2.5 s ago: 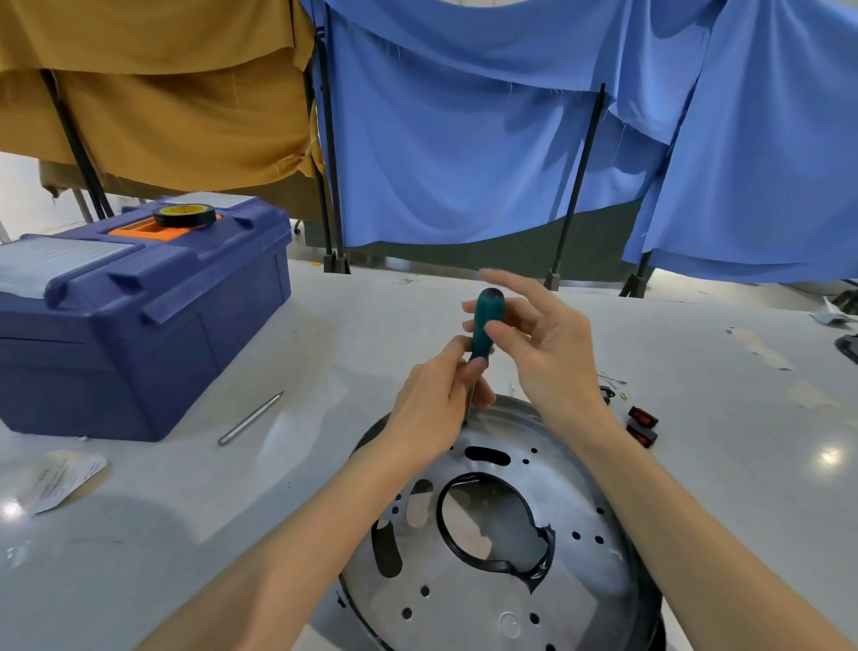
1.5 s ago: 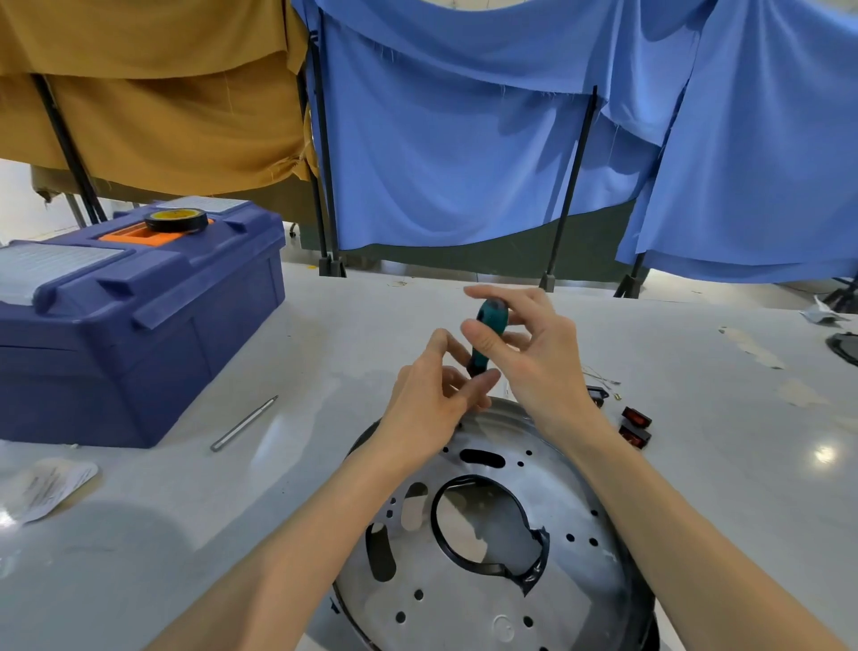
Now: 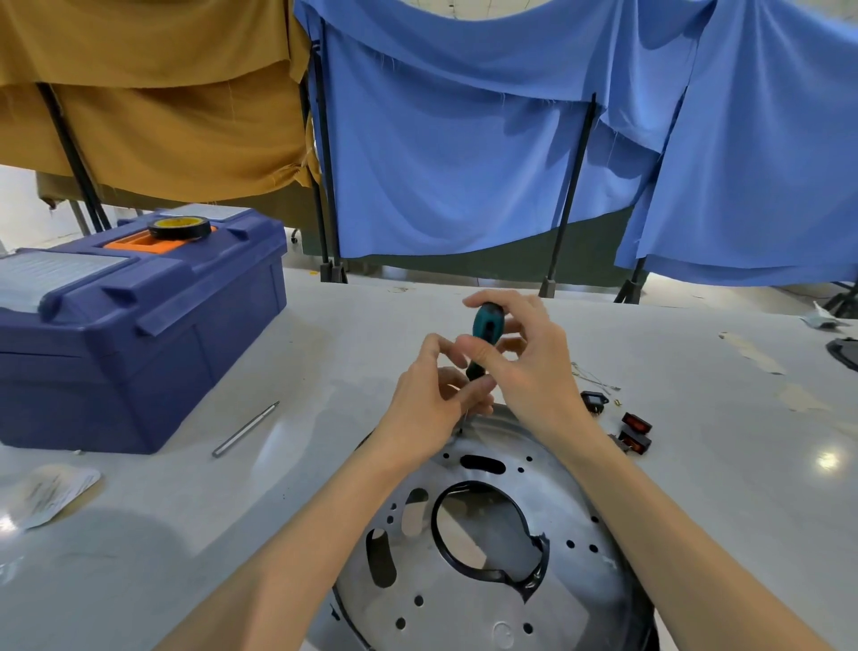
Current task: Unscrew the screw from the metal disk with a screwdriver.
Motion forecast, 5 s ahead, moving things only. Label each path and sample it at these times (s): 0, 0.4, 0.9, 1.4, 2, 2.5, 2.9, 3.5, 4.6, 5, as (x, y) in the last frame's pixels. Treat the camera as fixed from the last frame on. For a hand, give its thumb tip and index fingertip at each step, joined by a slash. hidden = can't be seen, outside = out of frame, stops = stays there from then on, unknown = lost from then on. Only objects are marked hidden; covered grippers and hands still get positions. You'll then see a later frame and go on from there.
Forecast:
teal-handled screwdriver: (483, 349) (484, 348) (491, 347) (482, 346) (484, 346) (563, 328) (518, 418) (515, 425) (514, 420) (533, 385)
left hand: (488, 372)/(476, 358) (487, 368)/(480, 357) (479, 367)/(488, 368) (485, 369)/(490, 356) (488, 368)/(489, 361) (445, 399)/(469, 397) (444, 411)/(460, 405) (453, 418)/(469, 419) (443, 394)/(468, 395) (497, 359)/(493, 355)
right hand: (461, 337)/(464, 297) (469, 331)/(474, 285) (487, 328)/(484, 294) (467, 331)/(471, 287) (478, 332)/(478, 289) (519, 327)/(532, 314) (492, 431)/(487, 405) (502, 424)/(491, 405) (510, 424)/(501, 414) (490, 388)/(494, 387)

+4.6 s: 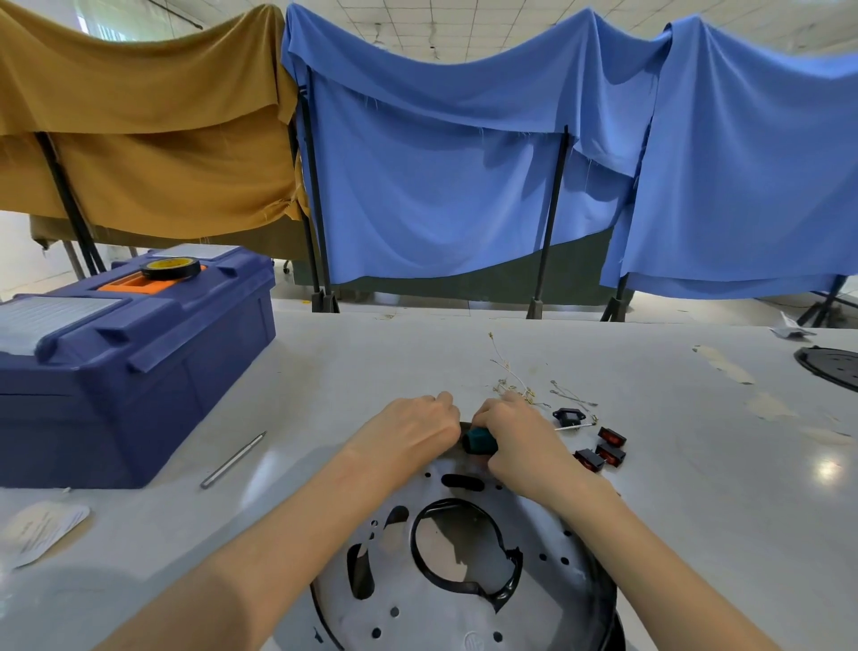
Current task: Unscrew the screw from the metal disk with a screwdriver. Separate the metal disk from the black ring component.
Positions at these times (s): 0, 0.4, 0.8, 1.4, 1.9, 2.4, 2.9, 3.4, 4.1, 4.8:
teal-handled screwdriver: (491, 439) (503, 404) (589, 412) (615, 438) (538, 441) (505, 453) (501, 453) (502, 452) (557, 412) (644, 400)
perforated metal disk: (465, 556) (464, 553) (463, 555) (460, 543) (372, 398) (343, 379) (359, 399) stops
black plastic ring housing: (469, 580) (469, 580) (469, 580) (469, 580) (463, 568) (461, 559) (459, 553) (461, 558) (493, 518) (557, 443)
left hand: (421, 416)/(445, 416) (468, 381)/(466, 378) (452, 416)/(450, 386) (419, 399)/(410, 417) (301, 369)/(292, 395) (277, 431)/(280, 432) (288, 412)/(285, 435) (403, 412)/(379, 449) (391, 454)/(399, 452) (476, 480)/(478, 467)
right hand: (487, 442)/(479, 434) (463, 409)/(468, 408) (578, 421)/(588, 429) (589, 449)/(627, 458) (500, 460)/(554, 458) (480, 474)/(518, 463) (487, 475)/(516, 463) (490, 472)/(514, 463) (542, 437)/(573, 428) (623, 427)/(647, 424)

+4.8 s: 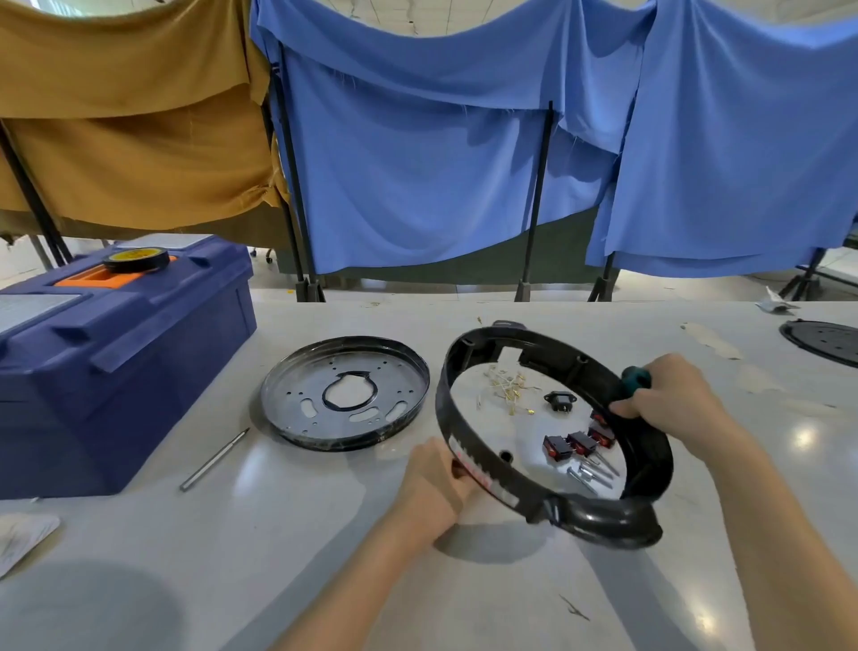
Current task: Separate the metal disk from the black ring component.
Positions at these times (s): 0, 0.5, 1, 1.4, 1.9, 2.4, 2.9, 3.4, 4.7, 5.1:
teal-handled screwdriver: (637, 381) (687, 374) (679, 375) (641, 371) (595, 395) (632, 397) (611, 425) (597, 432) (594, 333) (603, 322)
black plastic ring housing: (550, 430) (589, 380) (581, 383) (525, 342) (462, 381) (491, 417) (463, 453) (449, 483) (429, 501) (402, 466)
left hand: (468, 470)/(469, 456) (574, 488)/(576, 477) (554, 488)/(565, 477) (449, 348)/(471, 349) (501, 322)/(527, 336) (583, 407)/(567, 437) (562, 432)/(546, 448) (465, 402)/(424, 341) (387, 355)/(388, 378) (371, 330)/(376, 375)
right hand: (615, 409)/(640, 406) (684, 394)/(686, 395) (674, 398)/(680, 398) (612, 380)/(623, 373) (541, 347)/(552, 372) (572, 349)/(569, 367) (541, 381)/(535, 398) (534, 427)/(539, 435) (553, 297)/(541, 319) (656, 287)/(635, 320)

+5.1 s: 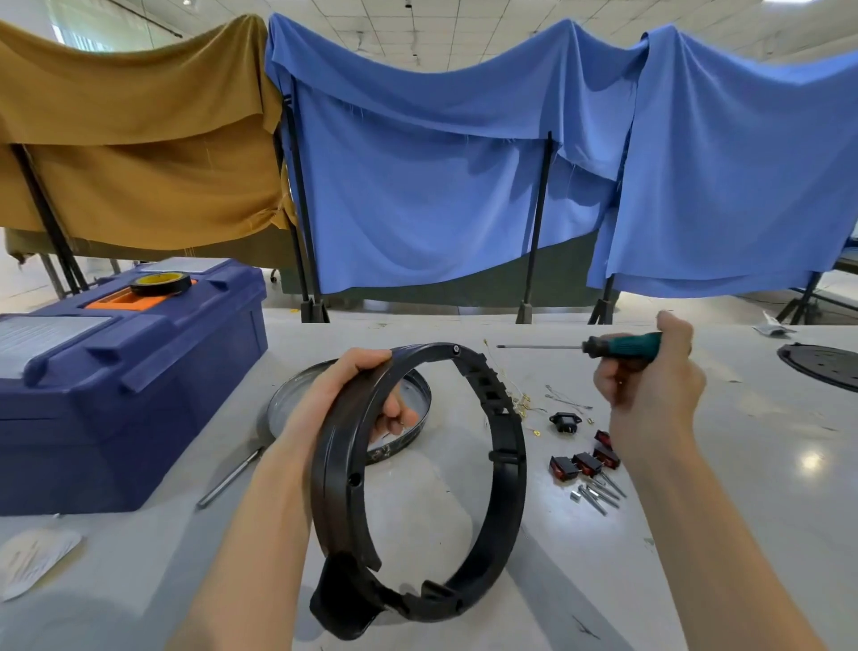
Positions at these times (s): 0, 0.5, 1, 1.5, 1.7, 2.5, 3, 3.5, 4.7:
teal-handled screwdriver: (606, 348) (568, 345) (574, 341) (554, 455) (555, 446) (549, 441) (567, 434) (563, 429) (565, 418)
black plastic ring housing: (418, 483) (419, 483) (407, 460) (427, 476) (424, 476) (415, 472) (415, 470) (417, 466) (438, 450)
left hand: (389, 354)/(394, 396) (391, 357)/(396, 405) (413, 348)/(429, 385) (508, 418)/(501, 419) (523, 435)/(479, 373) (509, 398)/(505, 410) (494, 409)/(477, 355) (489, 411)/(468, 349) (428, 372)/(451, 337)
right hand: (654, 315)/(636, 346) (617, 308)/(594, 334) (607, 306)/(570, 332) (551, 467)/(531, 454) (550, 463)/(535, 452) (534, 453)/(526, 445) (553, 455)/(548, 444) (549, 449)/(542, 436) (545, 408)/(527, 410)

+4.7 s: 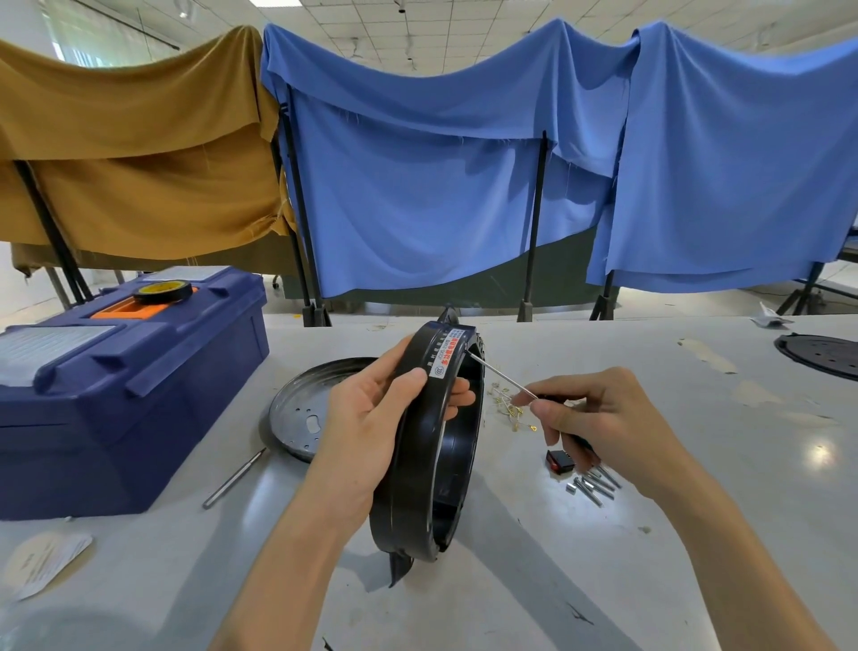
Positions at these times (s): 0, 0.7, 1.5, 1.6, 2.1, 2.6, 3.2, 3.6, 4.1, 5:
teal-handled screwdriver: (554, 409) (567, 370) (561, 381) (556, 386) (551, 449) (559, 451) (678, 476) (696, 497) (693, 469) (684, 520)
black plastic ring housing: (429, 443) (429, 440) (429, 438) (427, 436) (435, 434) (442, 431) (478, 441) (460, 470) (459, 501) (452, 504)
left hand: (419, 368)/(440, 334) (424, 370)/(450, 339) (470, 388)/(452, 333) (466, 389)/(449, 335) (483, 384)/(477, 336) (502, 385)/(492, 334) (526, 449)/(534, 383) (550, 510)/(554, 419) (528, 580)/(561, 510) (543, 554)/(555, 491)
right hand: (535, 400)/(517, 403) (549, 376)/(534, 365) (552, 400)/(542, 398) (546, 408)/(535, 406) (531, 447)/(515, 445) (543, 458)/(528, 456) (655, 467)/(653, 487) (681, 496)/(698, 515) (667, 472)/(705, 492) (658, 497)/(685, 498)

